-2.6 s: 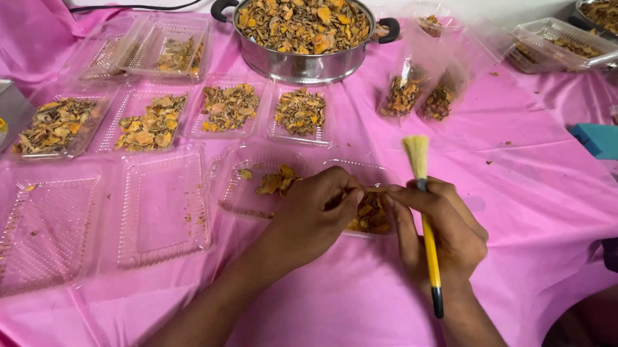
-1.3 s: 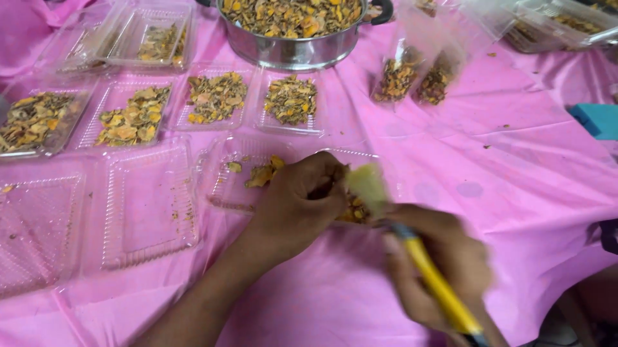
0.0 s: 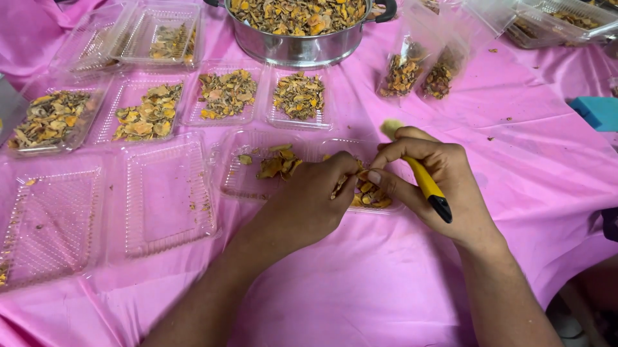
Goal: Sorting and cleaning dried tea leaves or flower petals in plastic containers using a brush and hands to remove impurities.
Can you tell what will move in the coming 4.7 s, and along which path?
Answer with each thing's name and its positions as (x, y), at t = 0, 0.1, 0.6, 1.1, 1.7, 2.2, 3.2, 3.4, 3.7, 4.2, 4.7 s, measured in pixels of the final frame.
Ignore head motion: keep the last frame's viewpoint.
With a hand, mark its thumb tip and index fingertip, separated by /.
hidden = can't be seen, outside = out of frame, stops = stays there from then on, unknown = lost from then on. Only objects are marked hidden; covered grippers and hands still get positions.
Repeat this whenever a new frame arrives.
yellow-handled paintbrush: (418, 170) (416, 169) (463, 206) (407, 219) (429, 222) (441, 212) (408, 200) (457, 210) (443, 227) (450, 177) (359, 161)
dried orange slice: (363, 173) (363, 171) (355, 167) (347, 160) (351, 170) (352, 167) (365, 185) (360, 172) (351, 160) hidden hidden
left hand: (354, 179)/(353, 183) (353, 181)/(349, 193) (342, 182)/(331, 186) (342, 173)/(329, 182) (341, 175)/(338, 184) (340, 182)/(336, 186) (368, 185)/(373, 191) (342, 182)/(343, 185) (337, 173)/(336, 180) (307, 165)/(307, 167) (296, 159)/(293, 168)
right hand: (373, 173)/(373, 170) (371, 174)/(370, 171) (436, 175)/(452, 148) (389, 197)/(391, 184) (412, 196)/(420, 180) (418, 179)/(418, 173) (373, 196)/(371, 196) (407, 200)/(396, 185) (417, 211)/(399, 202) (434, 157)/(413, 155) (356, 189)/(336, 181)

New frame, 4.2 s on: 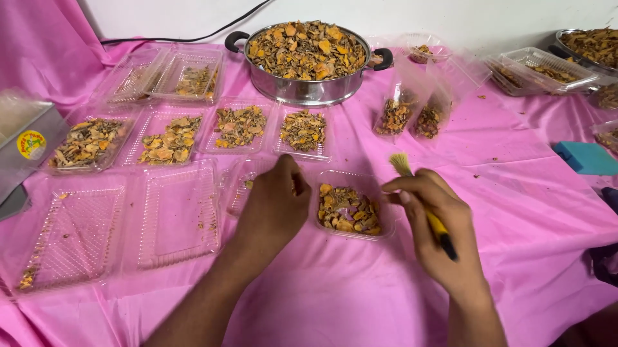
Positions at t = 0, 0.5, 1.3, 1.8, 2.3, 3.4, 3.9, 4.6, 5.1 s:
yellow-handled paintbrush: (425, 207) (352, 190) (399, 207) (401, 213) (414, 235) (411, 217) (406, 213) (409, 244) (385, 240)
dried orange slice: hidden hidden (359, 202) (358, 198) (351, 202) (352, 197) (367, 202) (350, 190) (339, 174)
left hand: (306, 191)/(305, 193) (296, 186)/(294, 194) (345, 202)/(349, 205) (362, 201)/(366, 210) (347, 207)/(348, 212) (336, 206)/(328, 210) (349, 202)/(346, 210) (344, 199)/(333, 214) (333, 184)/(333, 201)
right hand: (411, 189)/(394, 187) (349, 215)/(331, 207) (366, 209)/(366, 201) (366, 212)/(364, 208) (374, 225)/(366, 214) (401, 204)/(387, 198) (383, 204)/(381, 203) (379, 233)/(377, 214) (376, 230)/(378, 209)

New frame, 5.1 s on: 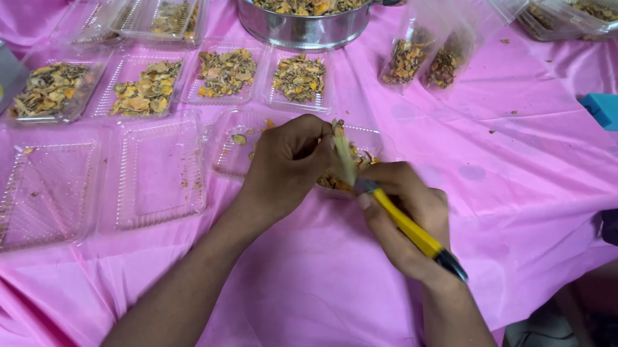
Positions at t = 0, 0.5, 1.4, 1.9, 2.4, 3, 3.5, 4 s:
yellow-handled paintbrush: (388, 205) (375, 141) (402, 160) (445, 208) (431, 199) (396, 173) (424, 187) (425, 189)
left hand: (330, 141)/(329, 161) (284, 134)/(281, 145) (341, 153)/(340, 165) (333, 160)/(317, 165) (333, 159)/(320, 168) (332, 165)/(320, 171) (349, 158)/(350, 169) (336, 152)/(348, 160)
right hand: (378, 193)/(382, 170) (372, 164)/(335, 152) (355, 160)/(349, 148) (453, 183)/(436, 161) (409, 170)/(389, 166) (361, 165)/(354, 149) (389, 160)/(384, 144) (392, 172)/(390, 157)

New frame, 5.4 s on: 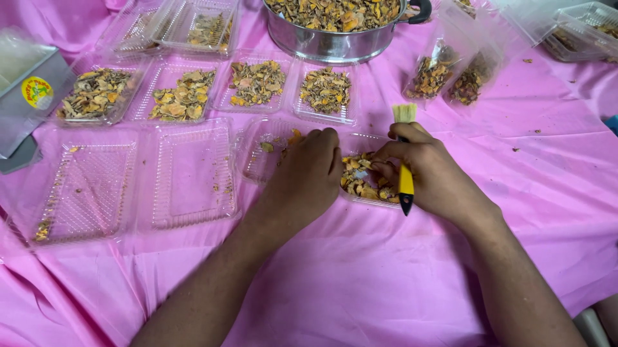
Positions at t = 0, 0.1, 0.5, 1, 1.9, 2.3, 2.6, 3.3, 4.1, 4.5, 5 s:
yellow-handled paintbrush: (406, 161) (414, 162) (439, 166) (448, 168) (482, 196) (456, 218) (450, 223) (448, 224) (437, 204) (440, 220) (472, 232)
dried orange slice: hidden hidden hidden (401, 154) (369, 163) (368, 159) (368, 159) (368, 160) (390, 176) (393, 173) (375, 171)
left hand: (327, 157)/(323, 162) (351, 162)/(346, 164) (363, 177)/(372, 175) (382, 182)/(404, 182) (352, 178)/(349, 177) (352, 172)/(346, 175) (354, 177)/(349, 175) (352, 179)/(354, 178) (376, 191)/(370, 193) (385, 176)/(393, 179) (359, 180)/(358, 181)
right hand: (378, 176)/(379, 168) (381, 174)/(381, 163) (389, 159)/(389, 151) (393, 158)/(397, 174) (447, 168)/(443, 139) (412, 193)/(408, 189) (407, 202)/(401, 197) (423, 194)/(432, 182) (399, 185)/(403, 163) (407, 196)/(396, 192) (436, 203)/(432, 185)

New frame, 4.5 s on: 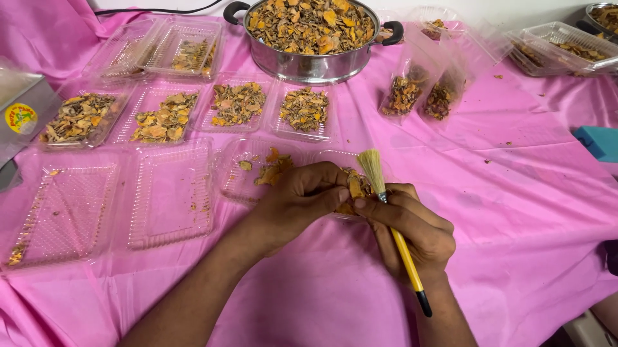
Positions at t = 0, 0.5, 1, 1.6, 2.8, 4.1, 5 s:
yellow-handled paintbrush: (397, 232) (428, 243) (381, 229) (369, 172) (401, 179) (372, 241) (390, 225)
dried orange slice: (354, 188) (342, 186) (328, 168) hidden hidden hidden hidden
left hand: (349, 190)/(357, 193) (328, 195)/(325, 196) (322, 183)/(314, 185) (283, 175)/(282, 171) (313, 187)/(312, 190) (329, 192)/(308, 189) (321, 193)/(312, 192)
right hand: (365, 209)/(356, 206) (394, 215)/(390, 198) (365, 213)/(348, 195) (347, 185)/(340, 179) (371, 204)/(369, 200) (364, 220)/(365, 198) (370, 209)/(358, 200)

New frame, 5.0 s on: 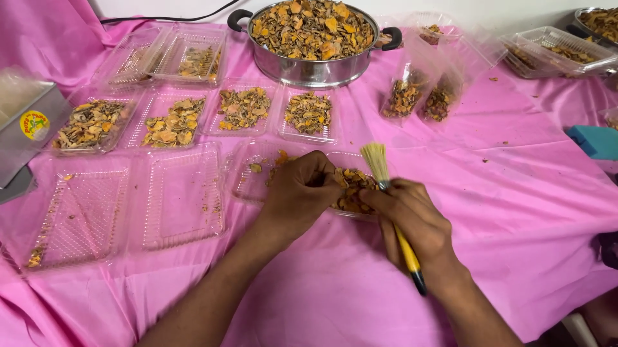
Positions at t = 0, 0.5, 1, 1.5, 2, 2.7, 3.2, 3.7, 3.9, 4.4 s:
yellow-handled paintbrush: (397, 220) (386, 200) (398, 196) (450, 209) (392, 236) (401, 203) (388, 190) (379, 189) (378, 184) (401, 173)
dried orange slice: (342, 181) (350, 187) (352, 187) (345, 178) (340, 175) (352, 194) hidden hidden hidden hidden
left hand: (329, 191)/(321, 190) (338, 188)/(344, 195) (342, 193)/(350, 196) (334, 192)/(332, 195) (336, 185)/(351, 187) (344, 188)/(350, 186) (296, 172)/(293, 168) (311, 174)/(306, 175) (320, 182)/(318, 185) (339, 188)/(338, 193)
right hand: (377, 204)/(367, 196) (358, 190)/(355, 188) (356, 192)/(355, 187) (422, 186)/(446, 161) (369, 219)/(365, 202) (367, 190)/(360, 187) (369, 192)/(355, 198) (358, 213)/(353, 203) (353, 214)/(348, 195) (365, 185)/(361, 178)

